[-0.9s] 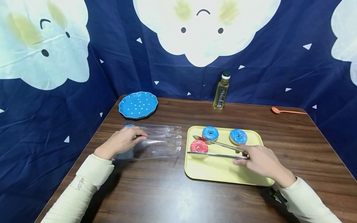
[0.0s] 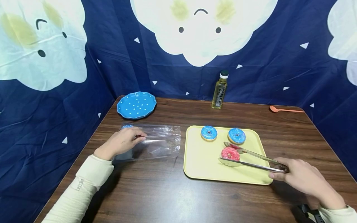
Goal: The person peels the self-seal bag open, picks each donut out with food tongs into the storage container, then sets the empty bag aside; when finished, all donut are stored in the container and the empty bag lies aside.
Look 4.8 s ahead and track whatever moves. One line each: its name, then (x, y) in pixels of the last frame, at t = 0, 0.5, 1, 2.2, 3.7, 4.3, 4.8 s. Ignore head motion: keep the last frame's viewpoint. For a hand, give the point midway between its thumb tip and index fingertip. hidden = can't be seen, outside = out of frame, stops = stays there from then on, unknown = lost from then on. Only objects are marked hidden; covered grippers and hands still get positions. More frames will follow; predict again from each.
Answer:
metal food tongs: (254, 160) (270, 167) (277, 168) (219, 139) (160, 136) (160, 135) (184, 136)
pink frosted donut: (230, 155) (241, 162) stops
blue frosted donut: (128, 127) (128, 127) (128, 127) (128, 127) hidden (135, 137) (159, 139)
right hand: (265, 170) (285, 177) (292, 180) (230, 141) (165, 140) (168, 139) (196, 141)

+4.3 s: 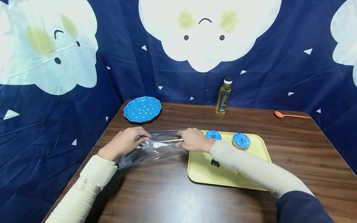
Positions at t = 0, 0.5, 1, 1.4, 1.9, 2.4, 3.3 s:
metal food tongs: (165, 138) (189, 139) (180, 141) (190, 143) (209, 145) (229, 158) (237, 164)
blue frosted donut: (142, 140) (165, 141) (165, 142) (170, 143) (187, 144) (206, 156) (212, 163)
right hand: (173, 142) (201, 144) (191, 147) (200, 148) (219, 150) (241, 164) (249, 171)

